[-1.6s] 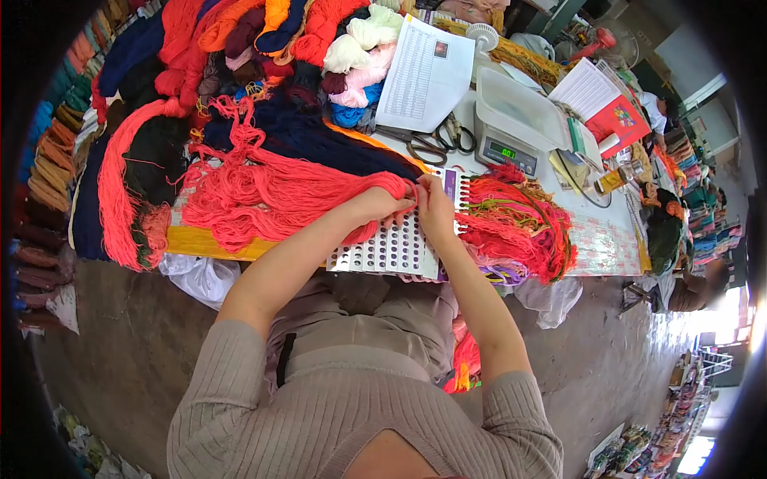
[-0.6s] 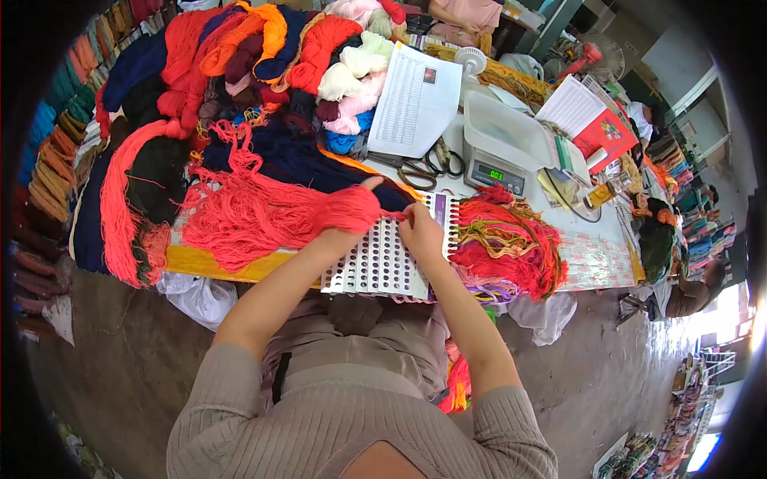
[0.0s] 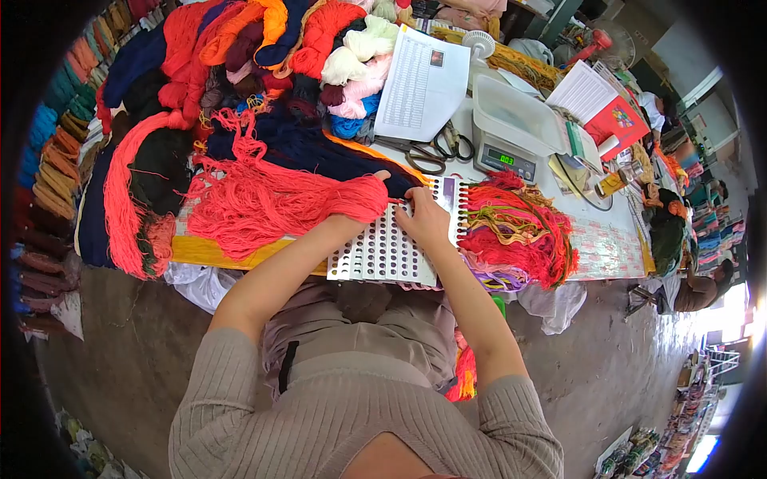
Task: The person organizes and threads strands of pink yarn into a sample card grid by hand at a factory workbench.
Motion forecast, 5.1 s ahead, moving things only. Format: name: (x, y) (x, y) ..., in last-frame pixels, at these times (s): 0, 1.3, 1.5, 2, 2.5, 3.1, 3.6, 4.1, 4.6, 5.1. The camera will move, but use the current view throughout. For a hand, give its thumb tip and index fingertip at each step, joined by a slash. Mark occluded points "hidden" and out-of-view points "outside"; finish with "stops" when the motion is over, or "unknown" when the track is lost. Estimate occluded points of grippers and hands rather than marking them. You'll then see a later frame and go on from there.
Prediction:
large pink yarn bundle: (300, 201) (240, 193) (224, 182) (283, 219) (280, 215) (275, 211) (273, 216) (266, 216) (270, 218) (276, 220)
thin bunch of pink strands: hidden hidden hidden hidden (391, 233) (385, 242) (380, 244) (376, 242) (415, 212) (388, 225)
left hand: (378, 193)/(385, 174) (294, 152)/(291, 153) (267, 137)/(278, 139) (378, 192)/(410, 198) (343, 182)/(377, 192) (339, 184)/(376, 197) (335, 182)/(377, 193) (329, 182)/(375, 193) (323, 181)/(373, 216) (361, 201)/(400, 210)
right hand: (400, 209)/(411, 197) (398, 211)/(402, 188) (414, 193)/(411, 186) (394, 221)/(392, 222) (414, 222)/(405, 233) (413, 226)/(402, 236) (392, 238)/(387, 247) (397, 236)/(390, 245) (449, 213)/(436, 221) (385, 230)/(382, 235)

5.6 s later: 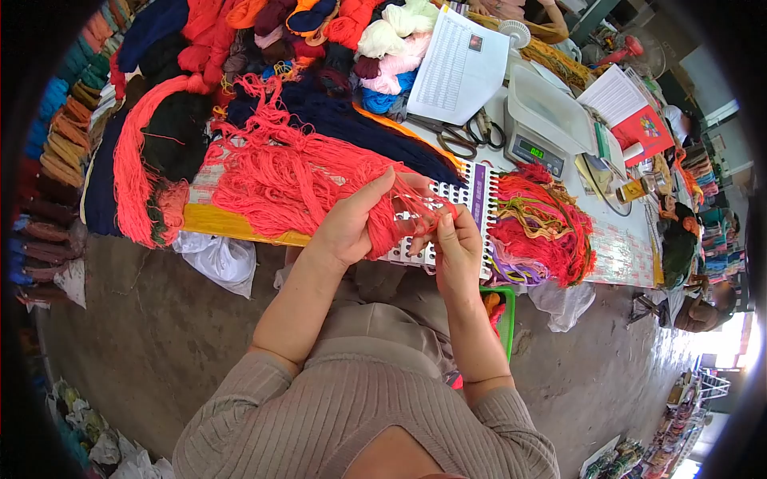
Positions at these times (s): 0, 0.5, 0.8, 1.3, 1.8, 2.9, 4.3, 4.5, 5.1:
large pink yarn bundle: (306, 192) (303, 195) (307, 196) (309, 192) (313, 191) (196, 139) (337, 172) stops
white perforated sample card: (429, 220) (429, 220) (429, 220) (429, 220) (429, 220) (429, 220) (453, 226) (455, 227) (441, 221)
thin bunch of pink strands: (437, 212) (435, 221) (438, 222) (441, 218) (426, 226) (632, 268) (506, 217) (511, 218) (435, 179)
left hand: (384, 169)/(421, 182) (378, 170)/(415, 181) (388, 172)/(422, 186) (389, 174)/(420, 184) (386, 167)/(418, 173) (124, 82)/(146, 54) (444, 185)/(445, 190) (446, 185)/(445, 193) (429, 160)/(428, 169)
right hand: (448, 214)/(434, 219) (448, 218)/(432, 229) (452, 219)/(436, 228) (455, 218)/(439, 231) (434, 229)/(425, 238) (689, 232)/(688, 225) (456, 187)/(455, 185) (453, 184)/(452, 184) (449, 186)/(458, 181)

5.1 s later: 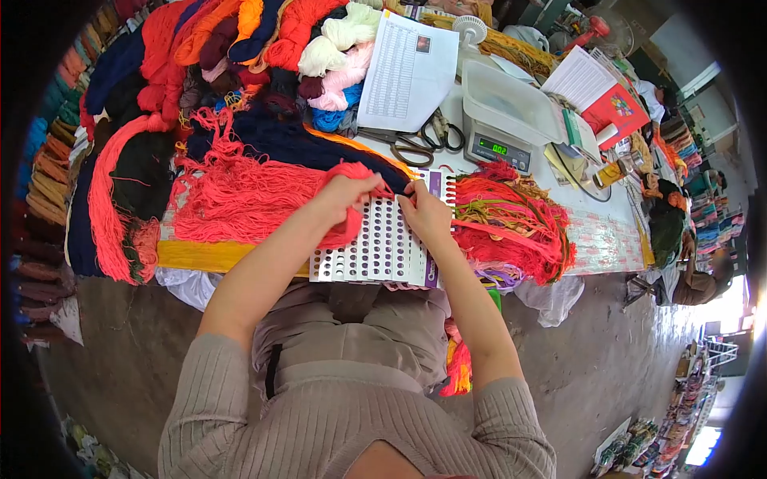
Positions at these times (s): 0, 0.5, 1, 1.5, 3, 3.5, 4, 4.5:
large pink yarn bundle: (282, 201) (288, 197) (224, 182) (278, 191) (278, 208) (269, 211) stops
thin bunch of pink strands: (386, 193) (399, 194) (298, 151) (375, 190) hidden hidden hidden hidden
thin bunch of pink strands: hidden hidden hidden hidden hidden (386, 235) (390, 229) (379, 253)
left hand: (377, 174)/(377, 183) (397, 186)/(393, 196) (255, 130)/(255, 126) (358, 174)/(345, 133) (375, 190)/(403, 193) (357, 188)/(389, 198) (357, 190)/(385, 199) (357, 194)/(385, 212)
right hand: (402, 198)/(412, 191) (406, 199)/(410, 188) (408, 197)/(414, 195) (397, 203)/(410, 190) (384, 215)/(384, 214) (403, 228)/(393, 238) (410, 232)/(399, 244) (381, 260)/(371, 271)

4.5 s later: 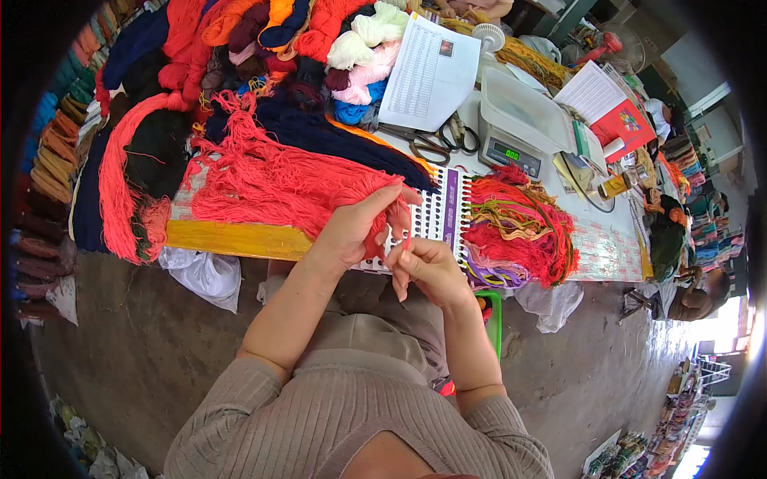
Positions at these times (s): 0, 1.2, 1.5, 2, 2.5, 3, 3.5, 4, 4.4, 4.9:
large pink yarn bundle: (300, 195) (305, 199) (307, 199) (300, 197) (196, 192) (305, 197) (311, 193) (307, 190) (299, 195) (307, 191)
white perforated sample card: (407, 225) (407, 225) (407, 225) (407, 225) (407, 225) (407, 225) (422, 233) (424, 237) (416, 230) (417, 230)
thin bunch of pink strands: (405, 239) (429, 219) (437, 219) (522, 216) (582, 263) (503, 238) (502, 232) (506, 235) (413, 188) (416, 177)
left hand: (389, 181)/(413, 201) (386, 179)/(430, 197) (375, 175)/(410, 190) (235, 137)/(228, 162) (116, 151)/(130, 130) (409, 181)/(419, 195) (430, 185)/(432, 195) (430, 192)/(432, 196) (404, 179)/(401, 188) (402, 150)/(408, 162)
right hand: (407, 246)/(395, 257) (434, 224)/(423, 226) (437, 226)/(425, 231) (607, 223)/(598, 214) (684, 242)/(678, 236) (440, 198)/(441, 193) (442, 191)/(440, 192) (438, 190)/(437, 192) (432, 197)/(439, 191) (433, 195)/(439, 190)

